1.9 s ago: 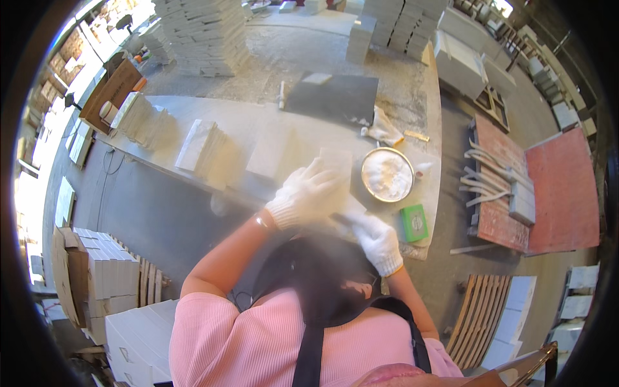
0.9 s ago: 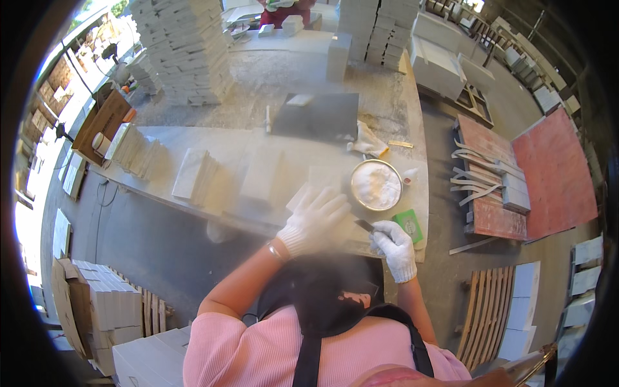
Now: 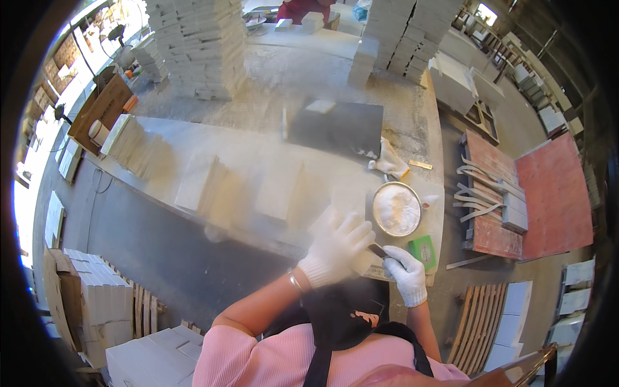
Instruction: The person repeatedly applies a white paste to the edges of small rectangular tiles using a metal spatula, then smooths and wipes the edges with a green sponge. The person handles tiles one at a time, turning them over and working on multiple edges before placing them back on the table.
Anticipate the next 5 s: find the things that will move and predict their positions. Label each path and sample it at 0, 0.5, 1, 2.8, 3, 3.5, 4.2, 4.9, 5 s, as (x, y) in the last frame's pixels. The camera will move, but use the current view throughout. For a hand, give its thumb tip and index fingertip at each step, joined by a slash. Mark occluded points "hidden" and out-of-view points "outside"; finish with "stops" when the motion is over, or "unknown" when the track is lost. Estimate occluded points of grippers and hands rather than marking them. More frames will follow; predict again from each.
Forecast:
white rectangular marble tile: (341, 238) (349, 246) (349, 249) (361, 248) (369, 263) (384, 275) (393, 283) (345, 234) (344, 233)
metal spatula: (378, 251) (380, 243) (369, 243) (408, 238) (413, 240) (413, 250) (410, 263) (364, 226) (363, 222)
left hand: (358, 260)/(370, 235) (350, 270)/(366, 230) (350, 260)/(364, 231) (365, 282)/(368, 221) (375, 298)/(379, 237) (386, 301)/(393, 251) (393, 301)/(403, 262) (338, 264)/(361, 221) (334, 263)/(357, 219)
right hand: (387, 260)/(387, 247) (394, 247)/(389, 238) (389, 249)/(380, 239) (408, 247)/(403, 241) (412, 242)/(407, 239) (422, 263)/(422, 247) (420, 272)/(419, 258) (369, 238)/(368, 223) (366, 235)/(365, 220)

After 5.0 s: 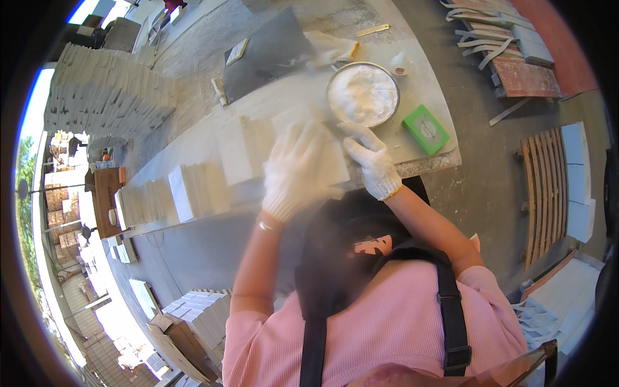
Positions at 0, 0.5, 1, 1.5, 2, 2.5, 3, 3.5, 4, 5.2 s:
white rectangular marble tile: (319, 155) (318, 160) (315, 158) (312, 158) (311, 155) (313, 159) (315, 155) (321, 160) (340, 187) (393, 153)
metal spatula: (337, 131) (333, 144) (333, 146) (328, 140) (325, 132) (329, 148) (332, 145) (336, 148) (327, 157) (428, 150)
left hand: (330, 189)/(322, 133) (336, 195)/(318, 132) (330, 192)/(313, 131) (332, 188)/(314, 132) (330, 187)/(310, 131) (333, 182)/(313, 130) (334, 182)/(311, 128) (346, 178)/(318, 133) (356, 210)/(322, 153) (398, 172)/(408, 150)
right hand: (347, 142)/(339, 127) (343, 153)/(333, 140) (344, 155)/(330, 143) (341, 149)/(327, 137) (338, 144)/(325, 132) (341, 155)/(328, 143) (341, 155)/(326, 142) (347, 158)/(335, 142) (358, 166)/(339, 150) (445, 148)/(441, 141)

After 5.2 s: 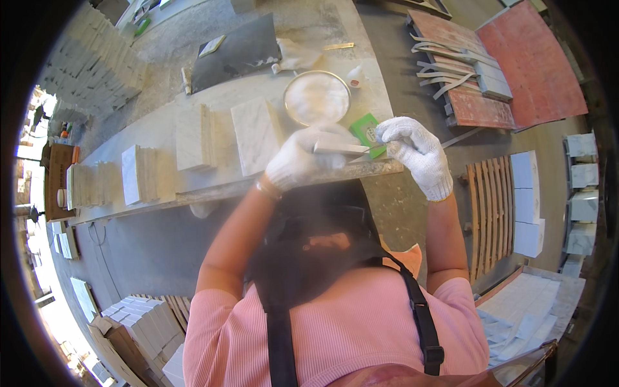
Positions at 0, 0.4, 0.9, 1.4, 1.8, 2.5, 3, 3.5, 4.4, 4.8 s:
white rectangular marble tile: (339, 150) (333, 148) (327, 145) (323, 147) (333, 153) (330, 182) (339, 192) (310, 183) (301, 180) (310, 186)
metal spatula: (372, 148) (336, 144) (342, 151) (344, 146) (363, 123) (383, 145) (360, 125) (341, 109) (337, 116) (337, 116)
left hand: (342, 167)/(353, 148) (338, 162)/(346, 144) (329, 155)/(334, 146) (324, 160)/(331, 146) (332, 169)/(339, 150) (339, 173)/(347, 160) (342, 185)/(351, 167) (312, 161)/(317, 149) (292, 144)/(300, 141) (296, 148)/(308, 147)
right hand: (388, 148)/(385, 140) (358, 143)/(349, 133) (360, 146)/(346, 137) (362, 142)/(348, 132) (371, 143)/(371, 116) (400, 160)/(404, 136) (356, 171)/(349, 141) (351, 114)/(344, 98) (352, 148)/(352, 123) (316, 158)/(318, 124)

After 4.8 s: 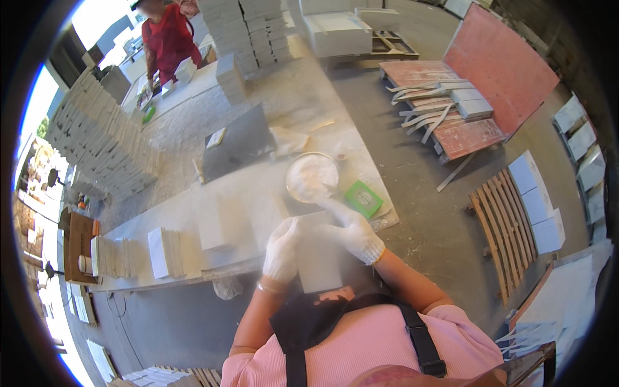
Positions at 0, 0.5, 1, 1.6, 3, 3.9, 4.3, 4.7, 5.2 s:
white rectangular marble tile: (318, 252) (330, 250) (330, 246) (306, 240) (314, 250) (309, 256) (313, 252) (318, 251) (316, 246)
green sponge block: (363, 199) (363, 199) (363, 199) (363, 199) (345, 200) (325, 227) (340, 218) (350, 218) (366, 198)
left hand: (301, 222)/(311, 219) (320, 219)/(328, 218) (324, 235)/(329, 232) (294, 225)/(303, 222) (314, 240)/(316, 235) (298, 242)/(302, 227) (306, 242)/(309, 228) (312, 239)/(314, 228) (307, 235)/(309, 224)
right hand: (319, 227)/(316, 199) (339, 225)/(334, 207) (343, 215)/(338, 202) (414, 21)/outside (347, 222)/(348, 185) (336, 250)/(329, 214) (345, 241)/(348, 204) (353, 242)/(356, 206) (367, 204)/(378, 182)

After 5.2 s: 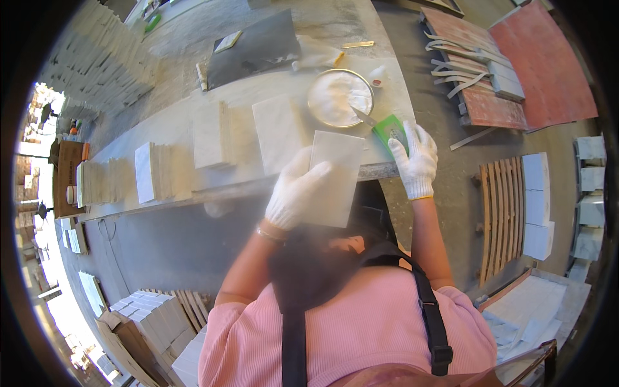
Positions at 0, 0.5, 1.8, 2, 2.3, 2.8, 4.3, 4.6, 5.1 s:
white rectangular marble tile: (333, 179) (340, 181) (269, 149) (233, 153) (211, 135) stops
left hand: (326, 165)/(329, 151) (327, 160)/(334, 151) (271, 179)/(270, 144) (223, 163)/(222, 142) (199, 140)/(198, 128) (229, 115)/(205, 92) (288, 141)/(279, 112) (325, 183)/(326, 154) (260, 189)/(258, 169)
right hand: (392, 142)/(409, 123) (392, 113)/(401, 93) (307, 169)/(302, 148) (277, 179)/(272, 158) (307, 161)/(305, 139) (328, 156)/(325, 135) (320, 206)/(311, 181) (371, 150)/(366, 136) (329, 169)/(326, 148)

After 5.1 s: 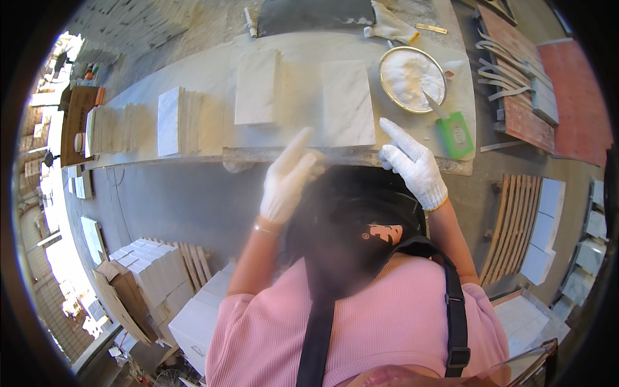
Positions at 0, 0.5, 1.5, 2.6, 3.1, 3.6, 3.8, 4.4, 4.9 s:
white marble tile with gray veins: (347, 103) (350, 128) (390, 144) (361, 173) (366, 169) (383, 145) (376, 146) (341, 188) (293, 157)
left hand: (309, 159)/(307, 135) (315, 171)/(320, 154) (343, 167)/(346, 141) (357, 163)/(360, 136) (344, 166)/(354, 145) (300, 183)/(313, 167) (293, 178)/(308, 162) (325, 174)/(335, 152) (276, 149)/(282, 127)
right hand: (387, 151)/(385, 127) (384, 170)/(375, 155) (389, 177)/(383, 173) (418, 118)/(412, 100) (393, 145)/(380, 128) (412, 129)/(400, 117) (407, 131)/(393, 118) (365, 162)/(355, 152) (367, 160)/(355, 149)

